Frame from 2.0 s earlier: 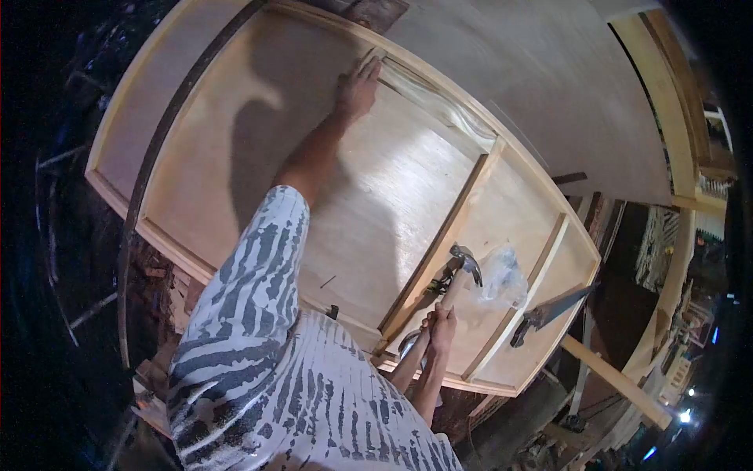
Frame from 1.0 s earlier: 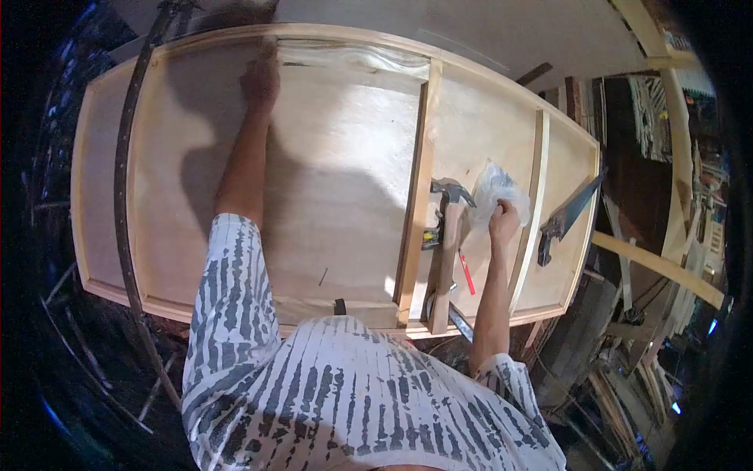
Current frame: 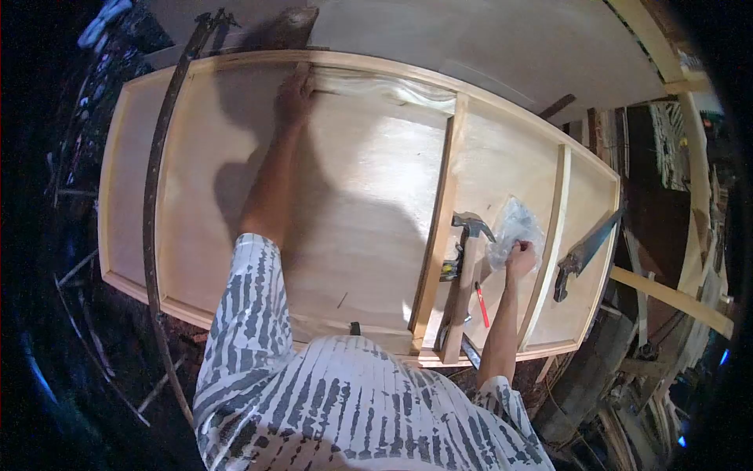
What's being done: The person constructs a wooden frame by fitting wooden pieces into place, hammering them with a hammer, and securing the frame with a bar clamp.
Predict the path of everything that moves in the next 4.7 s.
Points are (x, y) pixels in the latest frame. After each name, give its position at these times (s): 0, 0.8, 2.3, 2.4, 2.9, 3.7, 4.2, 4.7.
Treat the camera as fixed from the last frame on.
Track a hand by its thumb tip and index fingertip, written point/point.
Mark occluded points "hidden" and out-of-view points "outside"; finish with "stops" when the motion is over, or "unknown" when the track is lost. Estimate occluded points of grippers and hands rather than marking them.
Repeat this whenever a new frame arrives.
clear plastic nail bag: (516, 233) (392, 66) stops
left hand: (312, 83)/(308, 69) (377, 200)/(378, 192) (256, 349)/(248, 349) (253, 350)/(255, 348) (228, 370)/(234, 368) outside outside outside
right hand: (519, 242)/(522, 242) (429, 249)/(427, 248) (373, 359)/(379, 348) (381, 351)/(386, 343) (417, 366)/(420, 357) (359, 342)/(372, 340) (257, 335)/(261, 325) (478, 392)/(475, 394)

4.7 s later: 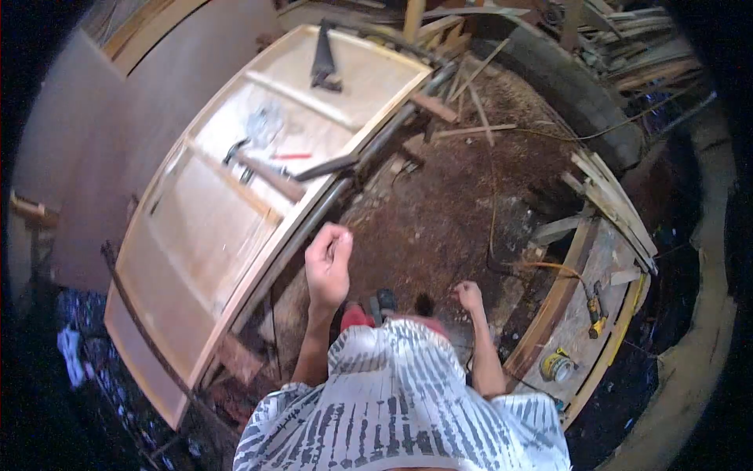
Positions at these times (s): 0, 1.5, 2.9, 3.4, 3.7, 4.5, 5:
left hand: (348, 241)/(350, 250) (461, 29)/(450, 27) (451, 44)/(451, 49) (435, 55)/(437, 59) (425, 54)/(428, 59) (391, 49)/(401, 52) (277, 28)/(274, 33)
right hand: (456, 287)/(457, 293) (551, 105)/(549, 108) (475, 37)/(475, 39) (417, 30)/(413, 29) (379, 17)/(373, 15) (318, 12)/(312, 11) (316, 15)/(308, 16)

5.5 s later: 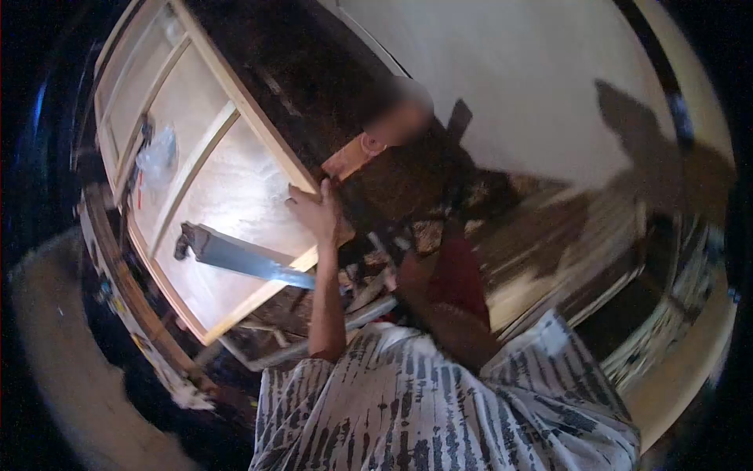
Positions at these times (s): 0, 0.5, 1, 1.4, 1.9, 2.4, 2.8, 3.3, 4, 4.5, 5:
claw hammer with long wooden handle: (131, 159) (131, 159) (131, 159) (131, 159) (131, 159) (131, 159) (131, 159) hidden hidden (137, 161) (122, 105)
left hand: (327, 176)/(289, 181) (313, 190)/(285, 189) (307, 209)/(276, 208) (308, 209)/(276, 208) (301, 218)/(270, 216) (287, 218)/(257, 217) (269, 210)/(253, 216) (237, 170)/(229, 189) (151, 140)/(153, 151) (116, 113)/(121, 129) (104, 63)/(102, 72)
right hand: (386, 265)/(405, 244) (446, 184)/(444, 179) (397, 128)/(403, 119) (398, 130)/(406, 117) (392, 142)/(401, 121) (392, 142)/(383, 134) (385, 143)/(384, 141) (304, 70)/(314, 82) outside outside (112, 8)/(107, 14)

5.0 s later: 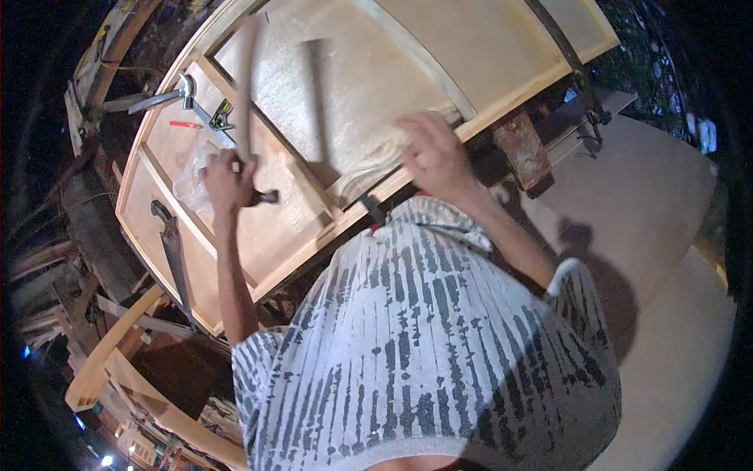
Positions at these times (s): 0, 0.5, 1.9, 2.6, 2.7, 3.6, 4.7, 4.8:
claw hammer with long wooden handle: (244, 118) (481, 127) (536, 153) (560, 176) (558, 177) (546, 175) (532, 179) (557, 171)
left hand: (257, 161)/(243, 161) (412, 188)/(382, 141) (431, 153)/(434, 147) (462, 121)/(465, 115) (464, 120)/(465, 115) (476, 133)/(477, 126) (450, 144)/(426, 132) (450, 143)/(426, 132)
right hand: (408, 147)/(400, 127) (451, 128)/(456, 119) (518, 144)/(522, 138) (558, 169)/(557, 168) (555, 171)/(554, 171) (547, 169)/(546, 169) (523, 170)/(523, 169) (544, 161)/(544, 160)

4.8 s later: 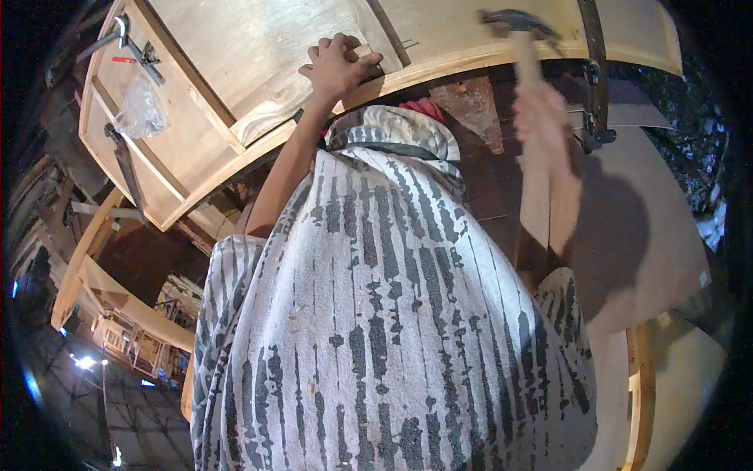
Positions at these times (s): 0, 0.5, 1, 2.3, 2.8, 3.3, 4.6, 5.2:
claw hammer with long wooden handle: (533, 106) (545, 105) (514, 112) (470, 119) (417, 128) (426, 144) (434, 125) (429, 149)
left hand: (380, 59)/(353, 46) (380, 59)/(353, 46) (382, 61)/(354, 46) (381, 61)/(353, 47) (367, 70)/(342, 57) (258, 126)/(222, 136) (199, 173)/(201, 189) (206, 177)/(219, 159)
right hand: (511, 89)/(513, 88) (517, 81)/(518, 89) (511, 92)/(511, 96) (446, 100)/(448, 103) (434, 106)/(436, 111) (461, 101)/(463, 105) (459, 90)/(472, 78) (446, 93)/(467, 71)

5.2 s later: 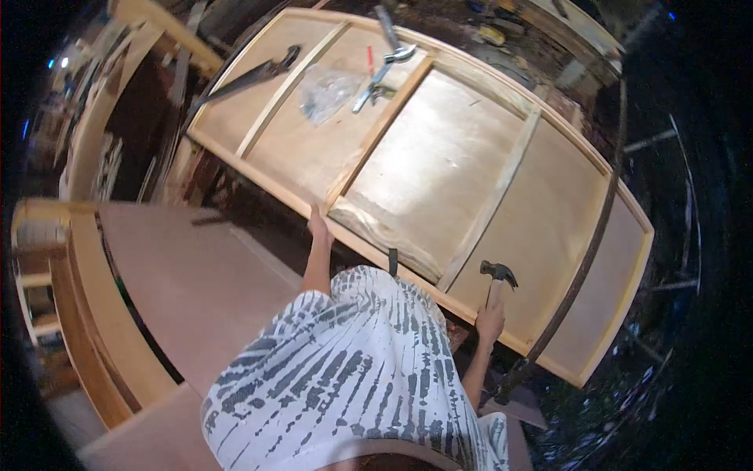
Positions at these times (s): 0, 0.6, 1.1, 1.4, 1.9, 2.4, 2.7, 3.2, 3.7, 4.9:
claw hammer with long wooden handle: (489, 312) (481, 315) (462, 290) (440, 286) (403, 255) (403, 255) (403, 255) (403, 255) hidden hidden
clear plastic nail bag: (328, 93) (328, 93) (328, 93) (328, 93) (328, 93) (320, 91) (317, 87) (272, 91) (219, 131) (158, 169)
left hand: (312, 202)/(322, 205) (297, 195)/(301, 211) (283, 191)/(291, 208) (283, 199)/(276, 211) (281, 97)/(274, 88) (293, 81)/(294, 79) (288, 68)/(284, 62) (237, 61)/(239, 62) (158, 113)/(162, 115) (143, 166)/(147, 166)
right hand: (481, 304)/(495, 302) (481, 306)/(494, 306) (470, 287)/(481, 287) (456, 286)/(474, 285) (394, 168)/(405, 166) (446, 89)/(456, 89) (450, 84)/(457, 87) (248, 57)/(249, 52) (199, 133)/(205, 131) (155, 139)/(157, 130)

